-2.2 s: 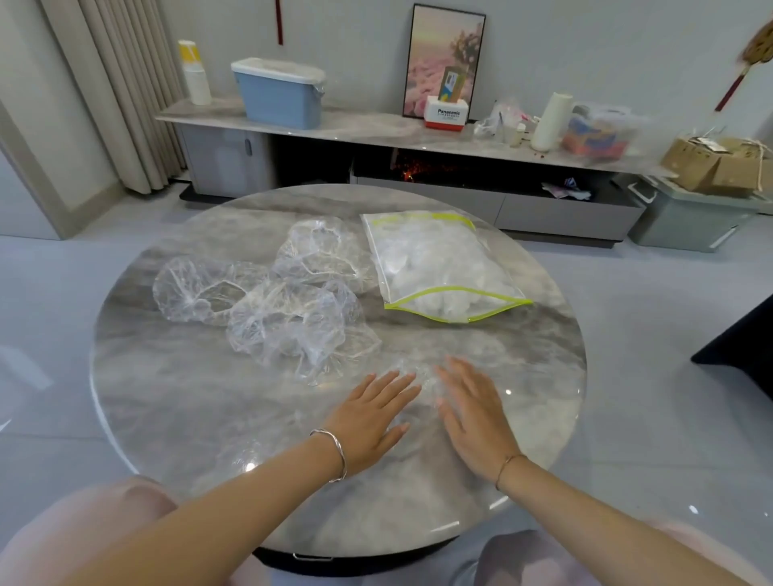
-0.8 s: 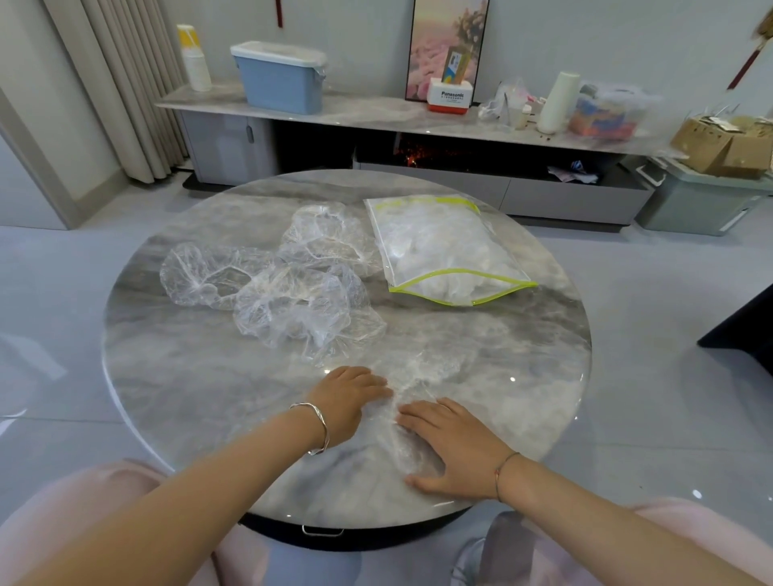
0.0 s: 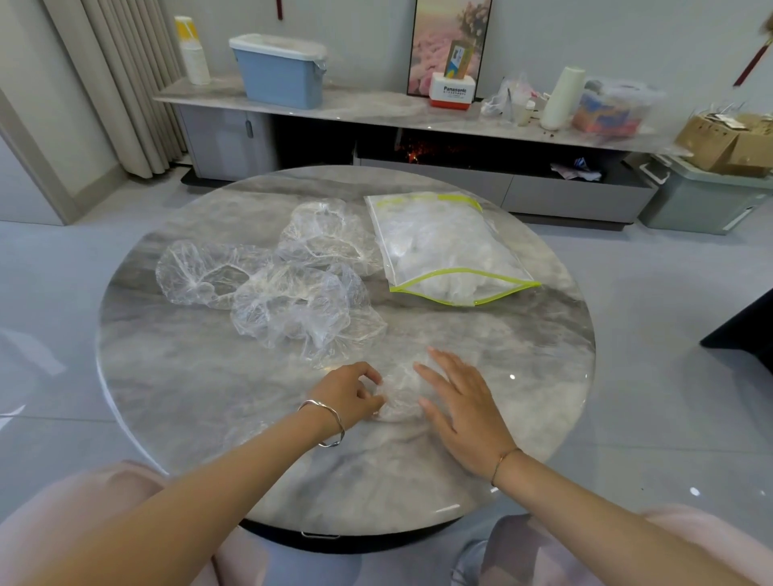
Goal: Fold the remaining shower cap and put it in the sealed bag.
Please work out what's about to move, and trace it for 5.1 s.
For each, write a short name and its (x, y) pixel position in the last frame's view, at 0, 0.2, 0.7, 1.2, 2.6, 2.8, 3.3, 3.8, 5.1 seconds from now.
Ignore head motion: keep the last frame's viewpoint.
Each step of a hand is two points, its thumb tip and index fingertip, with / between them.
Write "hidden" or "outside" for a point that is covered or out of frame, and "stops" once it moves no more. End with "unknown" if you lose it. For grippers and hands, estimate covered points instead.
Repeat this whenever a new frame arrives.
clear plastic shower cap: (401, 393) (405, 389) (409, 397) (412, 401) (413, 393) (414, 401) (402, 350) (411, 315) hidden
left hand: (385, 395)/(380, 384) (399, 382)/(388, 358) (399, 432)/(401, 375) (402, 428)/(415, 377) (410, 430)/(415, 380) (410, 411)/(408, 371) (389, 341)/(411, 346) (403, 307)/(405, 314) (435, 275)/(443, 250)
right hand: (419, 396)/(414, 359) (420, 393)/(414, 364) (421, 403)/(417, 365) (429, 399)/(419, 368) (432, 399)/(422, 386) (430, 409)/(418, 383) (418, 359)/(408, 345) (433, 327)/(415, 322) (433, 277)/(432, 266)

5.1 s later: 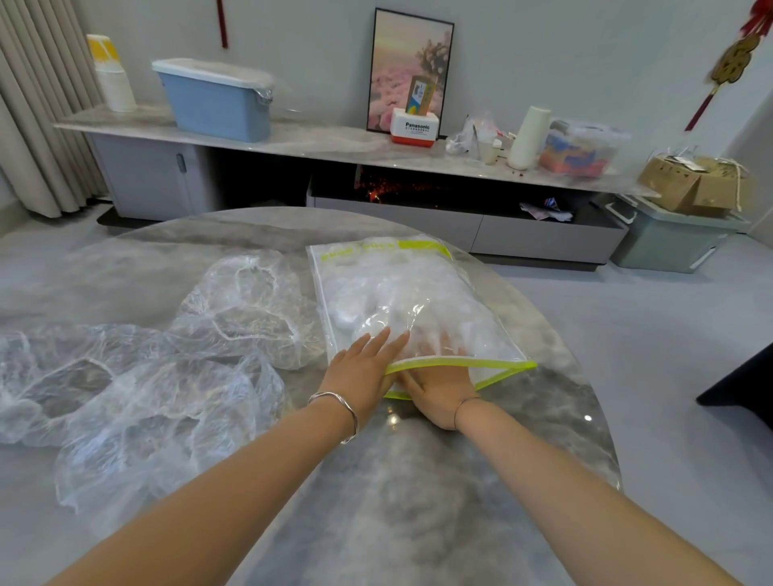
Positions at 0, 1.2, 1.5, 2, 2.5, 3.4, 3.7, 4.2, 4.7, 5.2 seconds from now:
clear plastic shower cap: (157, 433) (247, 481) (209, 532) outside outside outside outside outside (290, 583) outside
clear zip bag with green trim: (408, 312) (403, 330) stops
left hand: (396, 365)/(406, 327) (173, 499)/(212, 463) outside outside outside/(230, 551) outside/(283, 570) outside/(258, 575) outside outside outside/(255, 585)
right hand: (394, 367)/(393, 344) (263, 561)/(277, 428) (332, 572)/(319, 556) outside outside outside outside outside outside/(296, 578) outside

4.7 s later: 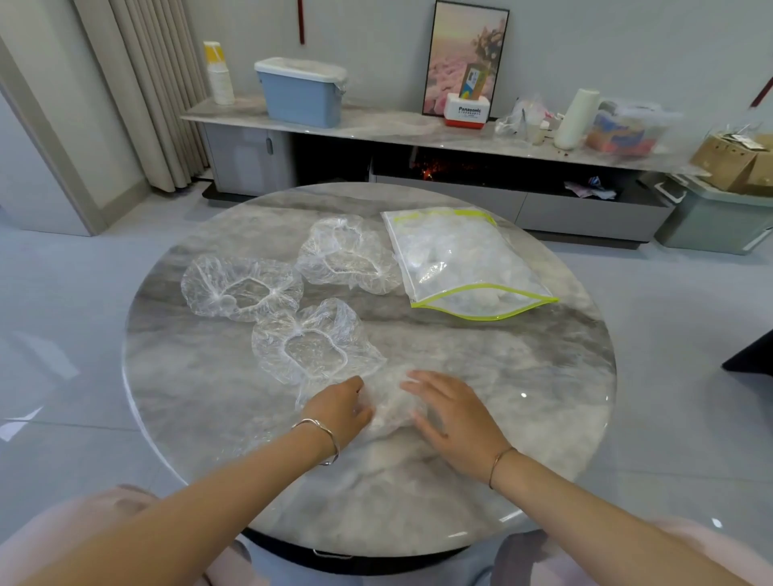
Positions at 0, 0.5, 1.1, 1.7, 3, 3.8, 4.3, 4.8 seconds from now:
clear plastic shower cap: (389, 402) (390, 412) (392, 413) (398, 421) (399, 420) (389, 412) (394, 403) (429, 344)
left hand: (370, 403)/(360, 400) (388, 433)/(369, 400) (380, 448)/(376, 426) (382, 411)/(377, 390) (394, 437)/(393, 402) (387, 438)/(374, 427) (389, 388)/(375, 369) (413, 342)/(414, 341)
right hand: (410, 409)/(400, 383) (397, 453)/(385, 403) (412, 421)/(400, 403) (416, 413)/(418, 411) (419, 437)/(405, 392) (398, 417)/(403, 413) (396, 407)/(411, 389) (433, 344)/(436, 344)

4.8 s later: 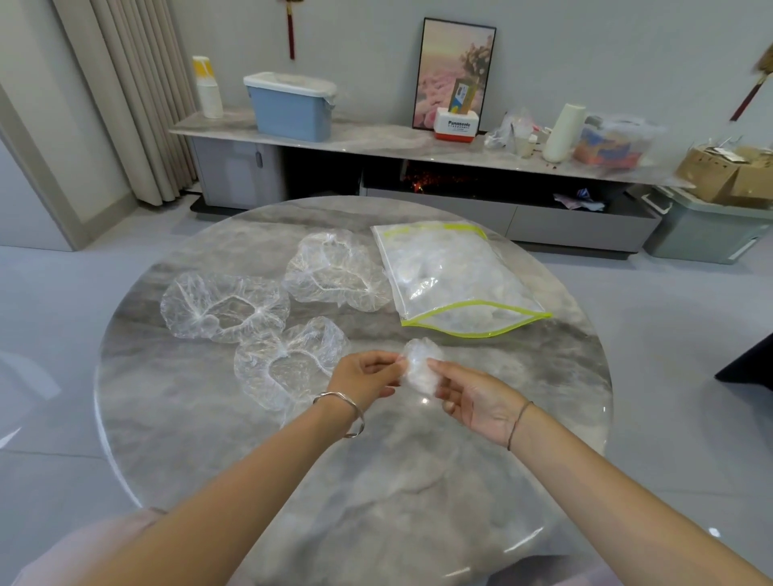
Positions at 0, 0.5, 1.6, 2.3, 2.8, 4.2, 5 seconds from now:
clear plastic shower cap: (291, 366) (291, 366) (300, 363) (358, 408) (379, 420) (364, 419) (360, 416)
left hand: (404, 363)/(405, 362) (430, 323)/(420, 282) (351, 382)/(306, 343) (324, 484)/(352, 433) (339, 392)/(337, 436) (368, 437)/(360, 397) (367, 498)/(370, 409)
right hand: (425, 366)/(427, 366) (459, 336)/(453, 316) (431, 358)/(420, 314) (414, 483)/(395, 424) (424, 412)/(433, 433) (382, 450)/(373, 407) (383, 486)/(370, 417)

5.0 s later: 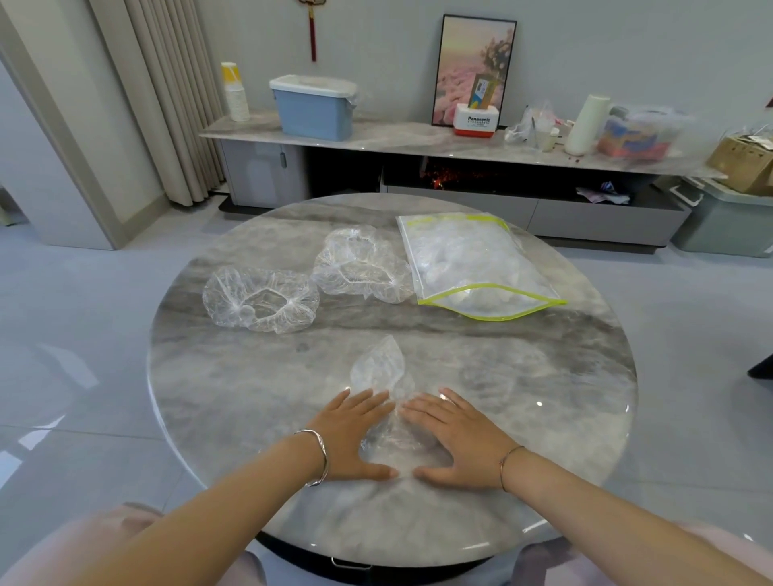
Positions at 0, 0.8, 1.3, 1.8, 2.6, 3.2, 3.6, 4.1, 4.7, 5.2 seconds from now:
clear plastic shower cap: (389, 399) (396, 386) (380, 391) (381, 398) (395, 419) (400, 419) (394, 393) (422, 366) (442, 345) (463, 310)
left hand: (397, 473)/(396, 395) (377, 402)/(369, 407) (374, 406)/(354, 364) (379, 443)/(375, 385) (381, 408)/(376, 381) (394, 407)/(386, 378) (395, 372)/(394, 380) (410, 347)/(403, 350) (438, 325)/(438, 342) (416, 296)/(415, 306)
right hand: (412, 465)/(397, 401) (412, 383)/(415, 357) (394, 424)/(383, 384) (392, 432)/(381, 388) (413, 410)/(420, 405) (400, 414)/(410, 408) (408, 363)/(416, 329) (408, 376)/(413, 363) (447, 342)/(442, 340) (489, 331)/(471, 321)

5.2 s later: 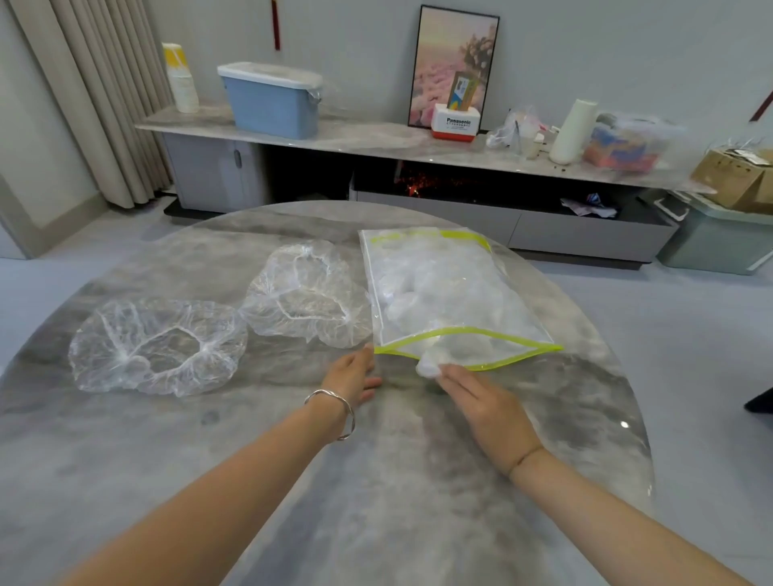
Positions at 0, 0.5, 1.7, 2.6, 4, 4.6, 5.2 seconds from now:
clear plastic shower cap: (307, 304) (307, 304) (343, 437) (347, 517) (349, 562) (341, 537) (337, 511)
left hand: (372, 342)/(373, 351) (373, 340)/(385, 354) (324, 548)/(308, 500) (300, 514)/(291, 576) (312, 538)/(319, 511) outside/(316, 519) (316, 534)/(313, 496)
right hand: (466, 393)/(442, 376) (412, 351)/(407, 316) (367, 534)/(363, 440) (402, 510)/(398, 546) outside/(318, 533) (373, 571)/(339, 561) (360, 547)/(356, 503)

